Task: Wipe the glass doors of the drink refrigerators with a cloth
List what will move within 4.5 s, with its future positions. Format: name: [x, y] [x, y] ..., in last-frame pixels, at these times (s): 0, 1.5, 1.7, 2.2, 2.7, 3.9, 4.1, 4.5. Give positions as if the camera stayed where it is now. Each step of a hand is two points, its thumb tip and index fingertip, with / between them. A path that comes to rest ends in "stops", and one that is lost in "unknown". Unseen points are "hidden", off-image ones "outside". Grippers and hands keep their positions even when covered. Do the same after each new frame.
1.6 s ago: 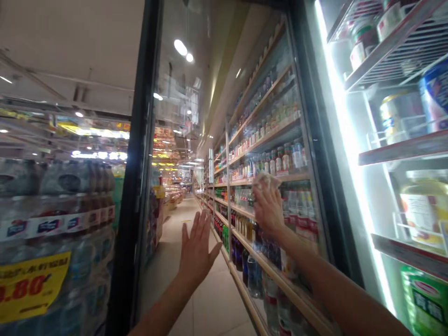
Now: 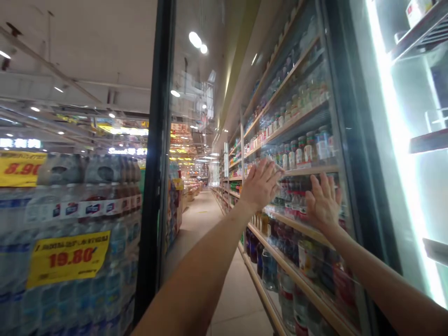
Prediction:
small pale cleaning cloth: [268, 174] [190, 132] [248, 162] [253, 155] [257, 162] [209, 167] [241, 234] [211, 220]
left hand: [274, 183]/[278, 169] [205, 141]/[191, 126] [256, 176]/[254, 158] [258, 169]/[259, 152] [259, 173]/[260, 157] [216, 186]/[218, 168] [232, 247]/[246, 235] [208, 232]/[220, 218]
right hand: [305, 192]/[311, 174] [282, 175]/[287, 158] [281, 176]/[284, 160] [280, 177]/[280, 162] [280, 177]/[281, 162] [278, 182]/[279, 165] [262, 204]/[255, 189] [268, 212]/[263, 198]

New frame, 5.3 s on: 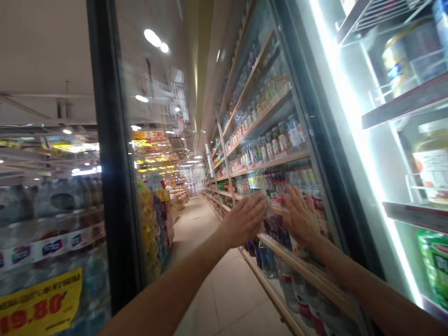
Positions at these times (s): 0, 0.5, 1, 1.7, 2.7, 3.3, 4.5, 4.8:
small pale cleaning cloth: [258, 204] [287, 180] [319, 248] [252, 224] [182, 228] [193, 273] [259, 267] [272, 251]
left hand: [258, 218]/[265, 200] [291, 196]/[295, 181] [322, 269]/[330, 252] [255, 245]/[261, 227] [188, 248]/[190, 229] [193, 287]/[197, 267] [258, 286]/[267, 265] [272, 275]/[279, 254]
right hand: [284, 210]/[282, 191] [318, 210]/[320, 190] [342, 219]/[340, 199] [303, 234]/[300, 215] [251, 236]/[241, 219] unknown

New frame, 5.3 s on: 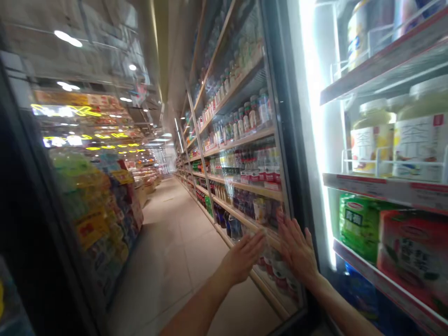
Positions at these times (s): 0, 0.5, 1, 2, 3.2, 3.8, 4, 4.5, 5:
small pale cleaning cloth: [258, 242] [262, 200] [267, 196] [229, 166] [92, 173] [146, 180] [139, 164] [231, 146] [186, 169]
left hand: [257, 256]/[268, 240] [261, 221]/[268, 206] [267, 217]/[274, 203] [231, 187]/[236, 170] [124, 187]/[105, 164] [164, 194]/[156, 175] [161, 184]/[149, 161] [123, 202]/[90, 182] [125, 201]/[84, 182]
right hand: [285, 241]/[282, 222] [281, 232]/[280, 215] [283, 230]/[285, 212] [265, 210]/[269, 191] [220, 198]/[218, 178] [198, 204]/[190, 183] [150, 205]/[134, 176] [221, 164]/[218, 148] [185, 193]/[174, 178]

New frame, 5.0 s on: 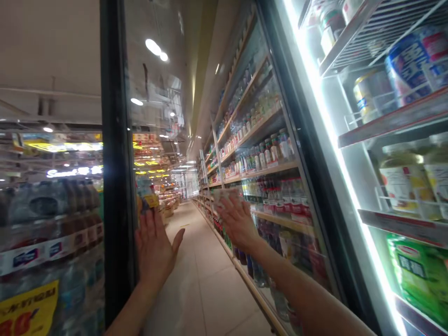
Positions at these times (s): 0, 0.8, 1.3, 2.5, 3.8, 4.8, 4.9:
small pale cleaning cloth: [225, 201] [280, 199] [241, 223] [276, 228] [292, 193] [209, 168] [202, 156]
left hand: [181, 228]/[157, 211] [194, 238]/[180, 218] [205, 246]/[192, 225] [205, 280]/[198, 247] [172, 259]/[160, 236] [146, 249]/[140, 223] [140, 251]/[133, 225]
right hand: [225, 223]/[216, 209] [270, 217]/[269, 200] [244, 245]/[233, 231] [271, 248]/[264, 232] [281, 202]/[285, 186] [197, 186]/[192, 170] [191, 176]/[189, 159]

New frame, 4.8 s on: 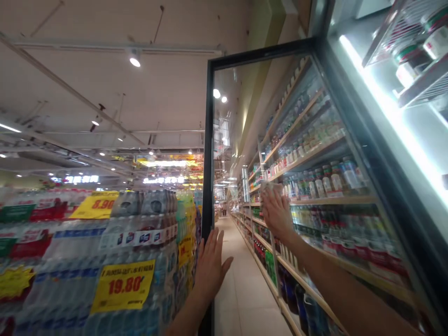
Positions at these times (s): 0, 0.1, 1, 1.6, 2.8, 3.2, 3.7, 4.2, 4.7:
small pale cleaning cloth: [272, 194] [266, 184] [258, 194] [302, 187] [308, 210] [305, 222] [261, 234] [381, 225] [352, 222]
left hand: [225, 252]/[222, 231] [221, 252]/[219, 232] [234, 233]/[231, 213] [242, 236]/[236, 215] [234, 266]/[232, 240] [234, 267]/[232, 240] [233, 267]/[233, 241] [247, 267]/[249, 240] [248, 267]/[248, 240]
right hand: [261, 208]/[257, 194] [257, 200]/[255, 186] [259, 210]/[251, 199] [294, 201]/[290, 189] [300, 229]/[294, 214] [303, 237]/[297, 222] [264, 249]/[254, 235] [353, 231]/[359, 213] [334, 234]/[337, 217]

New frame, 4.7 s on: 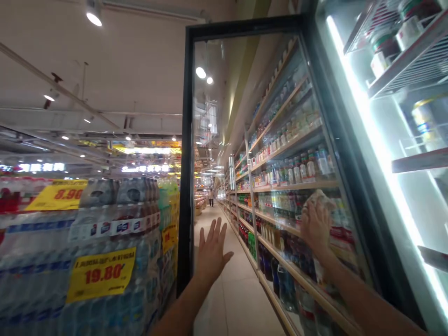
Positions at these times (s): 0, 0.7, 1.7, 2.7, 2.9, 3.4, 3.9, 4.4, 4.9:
small pale cleaning cloth: [317, 204] [201, 202] [257, 216] [282, 244] [313, 247] [332, 246] [306, 197] [303, 181] [255, 188]
left hand: [225, 249]/[226, 225] [178, 255]/[180, 235] [217, 261]/[222, 239] [243, 272]/[245, 247] [246, 280]/[251, 253] [245, 282]/[251, 255] [233, 249]/[231, 223] [227, 236]/[222, 210] [219, 222]/[212, 201]
right hand: [302, 215]/[306, 201] [200, 222]/[194, 210] [253, 240]/[247, 225] [285, 266]/[272, 248] [308, 263]/[300, 245] [317, 264]/[318, 246] [300, 211]/[294, 197] [293, 195]/[291, 182] [257, 203]/[248, 192]

